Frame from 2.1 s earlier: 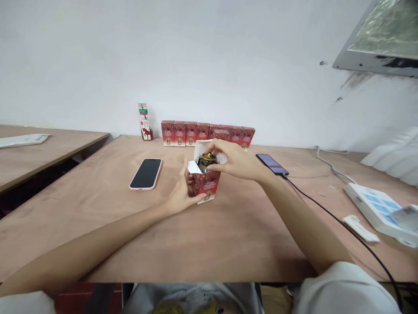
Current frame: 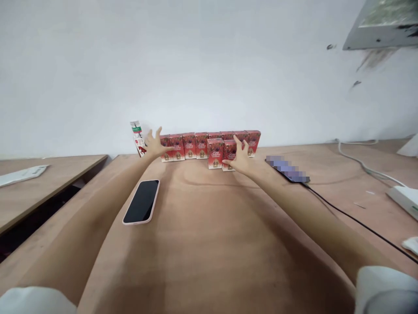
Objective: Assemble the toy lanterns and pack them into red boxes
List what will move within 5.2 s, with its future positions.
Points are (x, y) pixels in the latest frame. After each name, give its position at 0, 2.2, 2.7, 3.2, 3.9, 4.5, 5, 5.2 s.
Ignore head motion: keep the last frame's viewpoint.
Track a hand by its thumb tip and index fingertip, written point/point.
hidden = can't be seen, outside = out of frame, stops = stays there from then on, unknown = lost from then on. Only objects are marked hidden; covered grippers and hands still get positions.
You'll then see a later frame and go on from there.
red lantern box: (165, 147) hidden hidden (176, 160) (176, 160) (178, 161) (175, 165) (171, 174)
red lantern box: (176, 147) hidden hidden (193, 159) stops
red lantern box: (253, 143) hidden hidden (240, 154) stops

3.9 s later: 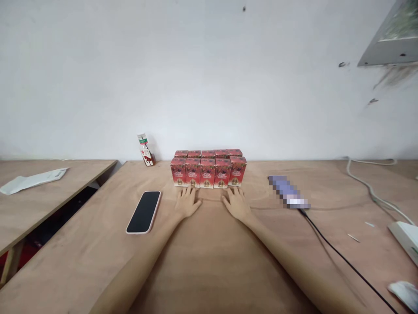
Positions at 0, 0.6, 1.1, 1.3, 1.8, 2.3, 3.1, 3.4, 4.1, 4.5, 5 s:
red lantern box: (178, 172) (180, 173) (178, 178) (173, 186) (191, 207) (195, 214) (194, 211) (196, 215) (170, 187) (172, 185) (183, 197)
gold toy lantern: hidden hidden hidden hidden hidden hidden hidden hidden (239, 195) (232, 204) (236, 206)
left hand: (201, 200)/(200, 192) (189, 183)/(178, 175) (183, 186)/(171, 177) (177, 190)/(168, 185) (192, 220)/(187, 196) (191, 216)/(187, 201) (187, 213)/(187, 203) (192, 225)/(186, 205) (160, 192)/(168, 190) (169, 193)/(174, 193) (187, 209)/(193, 206)
right hand: (223, 196)/(224, 190) (224, 198)/(223, 195) (202, 211)/(196, 203) (189, 203)/(186, 192) (205, 221)/(207, 197) (210, 223)/(210, 204) (216, 212)/(218, 223) (214, 215)/(213, 219) (259, 194)/(257, 197) (236, 202)/(237, 193) (207, 228)/(200, 216)

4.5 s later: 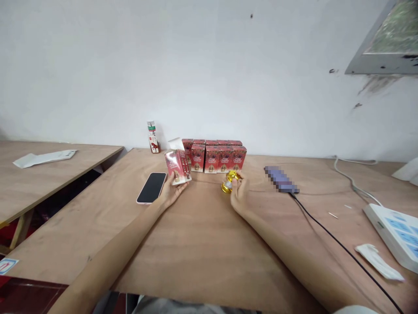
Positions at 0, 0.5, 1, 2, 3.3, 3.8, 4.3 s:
red lantern box: (178, 166) (187, 176) (193, 175) (187, 178) (185, 173) (132, 164) (138, 165)
left hand: (175, 172)/(179, 173) (190, 185)/(196, 184) (191, 183)/(196, 184) (195, 185)/(201, 186) (186, 181)/(186, 182) (136, 168)/(140, 169) (134, 170)/(138, 173)
right hand: (235, 180)/(236, 174) (207, 201)/(202, 191) (204, 209)/(199, 202) (205, 210)/(197, 203) (208, 207)/(202, 207) stops

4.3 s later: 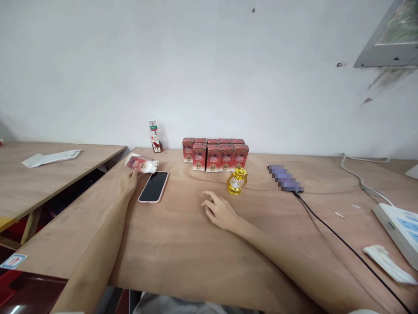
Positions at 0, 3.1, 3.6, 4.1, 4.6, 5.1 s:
red lantern box: (140, 164) (149, 152) stops
gold toy lantern: (236, 181) (212, 194) (212, 195) (213, 195) stops
right hand: (208, 208)/(203, 208) (225, 192)/(213, 184) stops

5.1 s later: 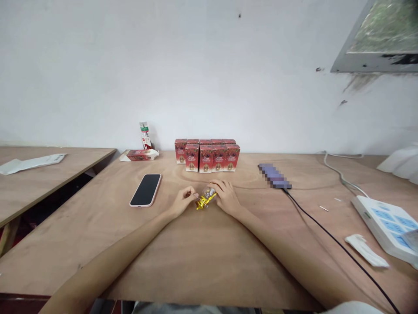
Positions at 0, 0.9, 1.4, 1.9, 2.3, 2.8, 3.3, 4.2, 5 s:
gold toy lantern: (206, 199) (209, 188) (208, 188) (210, 187) (208, 189) (207, 190) (237, 170) (234, 173) (231, 173)
left hand: (199, 195)/(190, 198) (204, 201)/(203, 206) (201, 200)/(203, 207) (193, 191)/(195, 197) (197, 194)/(199, 200) (192, 188)/(195, 194) (206, 182)/(207, 186) (226, 188)/(226, 190) (220, 181)/(220, 183)
right hand: (219, 193)/(207, 187) (211, 191)/(214, 187) (211, 194)/(213, 189) (214, 192)/(214, 189) (214, 193)/(214, 190) (212, 195)/(213, 189) (230, 173)/(233, 169) (234, 172)/(238, 173) (227, 175)/(233, 175)

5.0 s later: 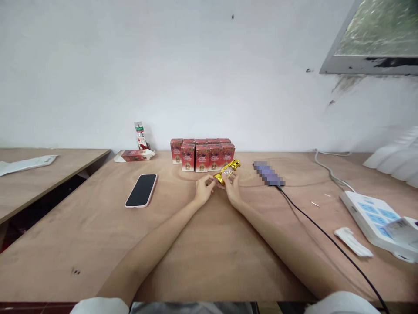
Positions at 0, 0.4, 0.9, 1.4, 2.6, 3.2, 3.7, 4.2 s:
left hand: (216, 180)/(216, 183) (216, 181)/(216, 183) (212, 180)/(210, 182) (211, 177)/(211, 178) (219, 181)/(218, 172) (217, 182)/(217, 173) (218, 183)/(221, 170) (218, 183)/(221, 172)
right hand: (223, 174)/(229, 174) (223, 173)/(227, 175) (232, 168)/(230, 171) (231, 169)/(230, 171) (225, 172)/(228, 170) (223, 173)/(229, 171) (227, 171)/(229, 170) (228, 170)/(231, 168)

